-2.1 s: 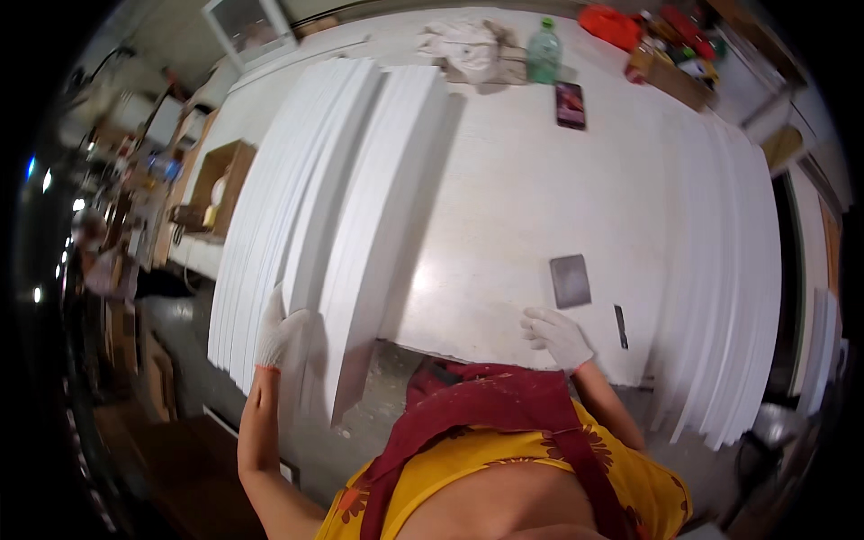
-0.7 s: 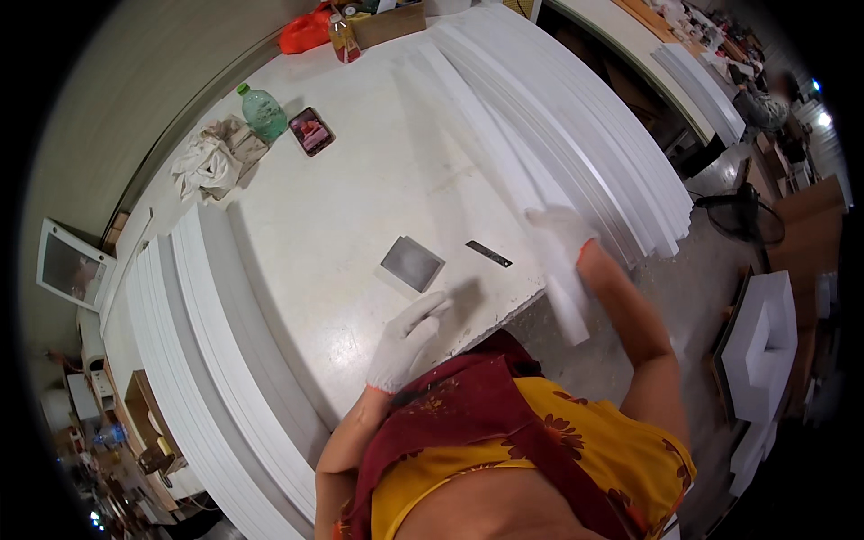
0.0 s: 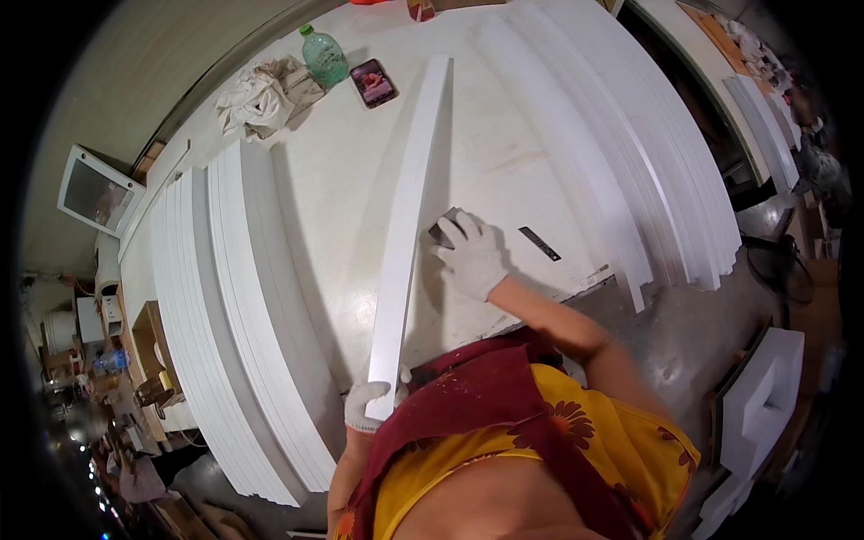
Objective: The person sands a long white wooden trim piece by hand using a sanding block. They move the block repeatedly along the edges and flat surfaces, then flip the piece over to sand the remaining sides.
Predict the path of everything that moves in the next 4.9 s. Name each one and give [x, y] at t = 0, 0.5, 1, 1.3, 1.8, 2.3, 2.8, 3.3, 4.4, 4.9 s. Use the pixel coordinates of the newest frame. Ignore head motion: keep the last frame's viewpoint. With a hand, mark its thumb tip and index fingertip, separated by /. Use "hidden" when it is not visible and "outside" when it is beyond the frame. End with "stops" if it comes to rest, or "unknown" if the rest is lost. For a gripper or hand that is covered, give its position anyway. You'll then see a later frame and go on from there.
long white wooden trim piece: [406, 216] [403, 237] [407, 255] [416, 249] [436, 266] [433, 273] [420, 266] [422, 271] [415, 313] [408, 333]
gray sanding block: [450, 227] [527, 148] stops
thin dark metal blade: [540, 243] [540, 243] [523, 243] [435, 257] [425, 197] [416, 145] [409, 103] [397, 155] hidden hidden
left hand: [379, 389]/[397, 359] [374, 398]/[396, 394] [374, 422]/[392, 414] [381, 432]/[395, 422] [392, 454]/[403, 448] [395, 458]/[402, 453] [389, 452]/[398, 446] [392, 451]/[399, 442] [404, 414]/[419, 397] [403, 418]/[417, 398]
right hand: [442, 262]/[438, 238] [542, 224]/[538, 204] [542, 253]/[541, 241] [461, 274]/[454, 266] [451, 135]/[452, 133] [432, 147]/[425, 143] [429, 120]/[423, 116] [427, 163]/[417, 157] [432, 404]/[421, 401] [430, 389]/[411, 387]

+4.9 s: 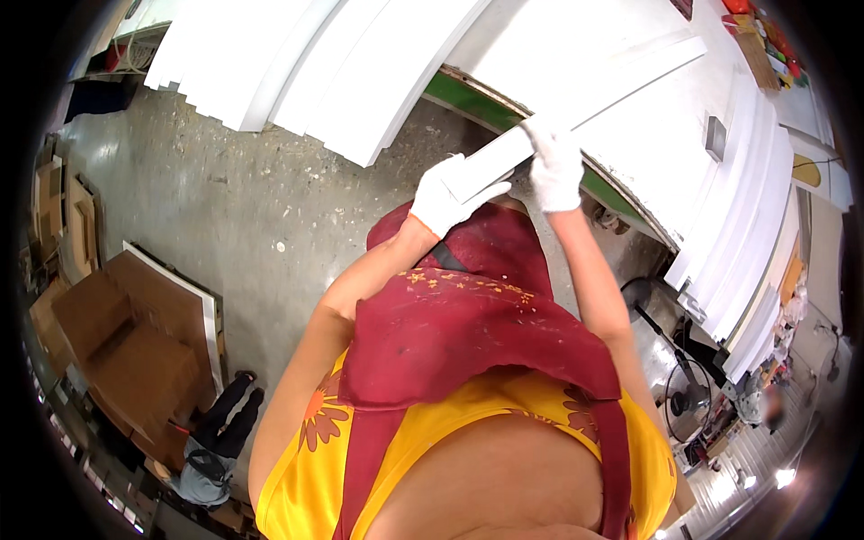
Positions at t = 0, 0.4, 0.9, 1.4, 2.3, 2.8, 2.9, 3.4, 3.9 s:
long white wooden trim piece: [587, 100] [582, 103] [579, 102] [596, 98] [536, 112] [537, 100] [527, 103] [526, 107] [542, 108]
thin dark metal blade: hidden hidden hidden hidden [677, 52] [679, 43] [670, 41] [657, 40] [671, 38]
left hand: [456, 158]/[494, 154] [457, 156]/[478, 153] [464, 158]/[489, 157] [485, 184]/[491, 173] [346, 227]/[371, 233] [358, 210]/[382, 209] [353, 214]/[374, 214] [352, 220]/[370, 222] [367, 209]/[392, 214]
right hand: [523, 159]/[509, 138] [489, 176]/[471, 157] [481, 204]/[456, 193] [487, 176]/[471, 157] [680, 58]/[677, 55] [682, 59]/[681, 42] [673, 58]/[671, 41] [667, 62]/[658, 43] [674, 57]/[672, 40]

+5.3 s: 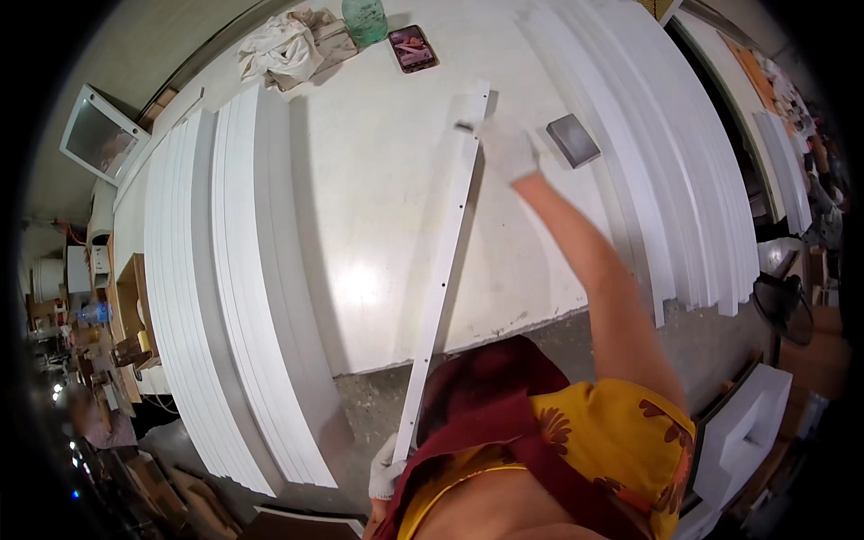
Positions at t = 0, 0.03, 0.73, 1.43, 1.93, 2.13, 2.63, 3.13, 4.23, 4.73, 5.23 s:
long white wooden trim piece: [445, 263] [445, 263] [451, 250] [454, 240] [458, 238] [454, 249] [450, 276] [450, 292] [460, 259] [471, 258] [460, 272]
thin dark metal blade: [466, 127] [465, 112] [476, 84] [485, 60] hidden hidden hidden [431, 337] [491, 95] [487, 77] [445, 230]
left hand: [408, 460]/[409, 439] [407, 460]/[408, 439] [406, 453]/[411, 437] [413, 448]/[418, 435] [413, 439]/[419, 415] [399, 432]/[416, 408] [410, 395]/[427, 393] [415, 391]/[436, 391] [403, 441]/[421, 430] [394, 435]/[420, 424] [407, 426]/[428, 425]
right hand: [482, 138]/[473, 131] [485, 118]/[477, 112] [492, 152]/[472, 140] [497, 68]/[489, 59] [454, 307]/[433, 299] [452, 353]/[439, 347] [449, 347]/[423, 342] [453, 351]/[434, 345] [503, 103]/[499, 97] [500, 84]/[492, 76] [462, 241]/[446, 231]

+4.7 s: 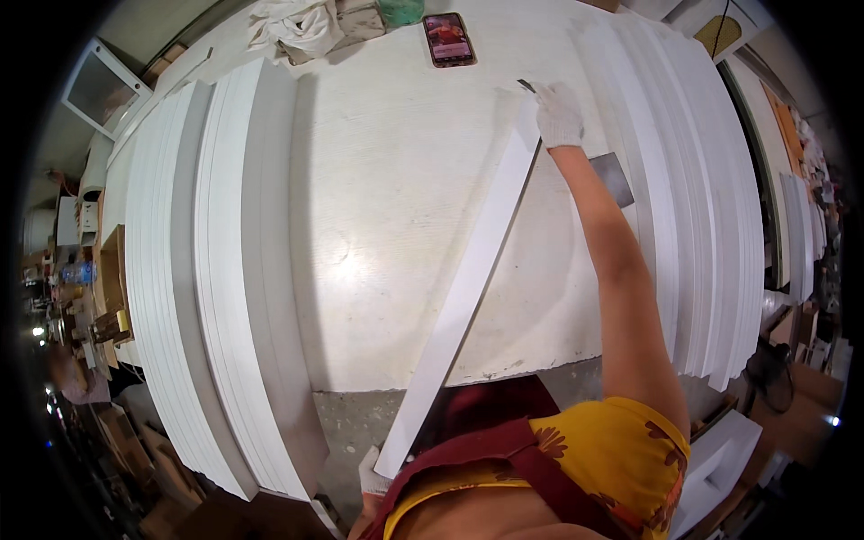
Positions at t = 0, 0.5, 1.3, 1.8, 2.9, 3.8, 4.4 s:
long white wooden trim piece: [473, 277] [460, 296] [446, 345] [447, 344] [467, 292] [480, 275] [472, 294]
thin dark metal blade: [527, 86] [453, 258] hidden hidden hidden [560, 73] [494, 210]
left hand: [369, 447]/[396, 439] [384, 441]/[404, 442] [373, 415]/[407, 406] [370, 414]/[412, 398] [407, 441]/[399, 424] [392, 468]/[396, 459] [388, 435]/[398, 436]
right hand: [540, 97]/[533, 87] [470, 272]/[455, 259] [425, 412]/[402, 407] [424, 416]/[406, 412] [404, 450]/[391, 443] [573, 84]/[565, 75] [516, 235]/[500, 211]

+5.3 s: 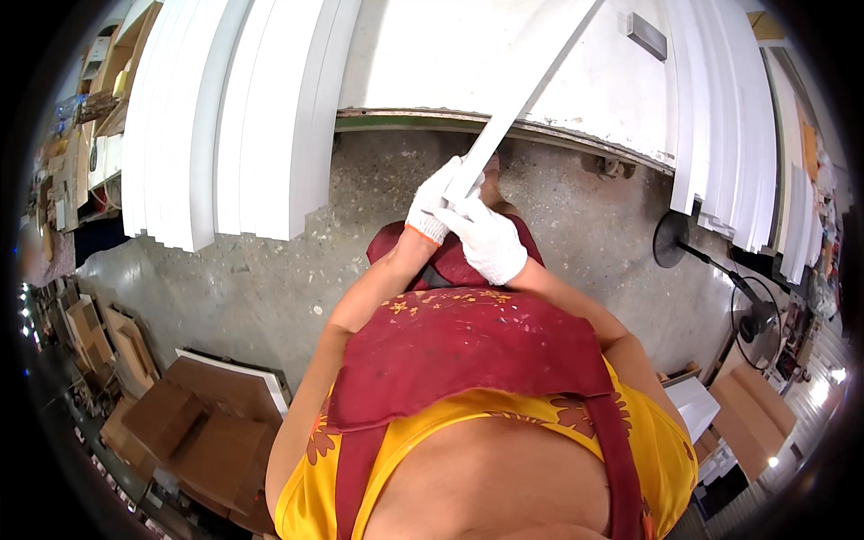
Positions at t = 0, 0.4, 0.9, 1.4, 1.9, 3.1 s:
long white wooden trim piece: [527, 78] [538, 71] [508, 75] [515, 84] [520, 95] [523, 73]
thin dark metal blade: hidden hidden [502, 54] outside outside hidden
left hand: [452, 161]/[469, 167] [446, 182]/[459, 157] [398, 244]/[394, 210] [367, 230]/[396, 226] [389, 220]/[419, 226] [410, 159]/[454, 142]
right hand: [465, 224]/[441, 215] [492, 175]/[477, 154] [517, 73]/[504, 56] outside outside [469, 161]/[456, 147]

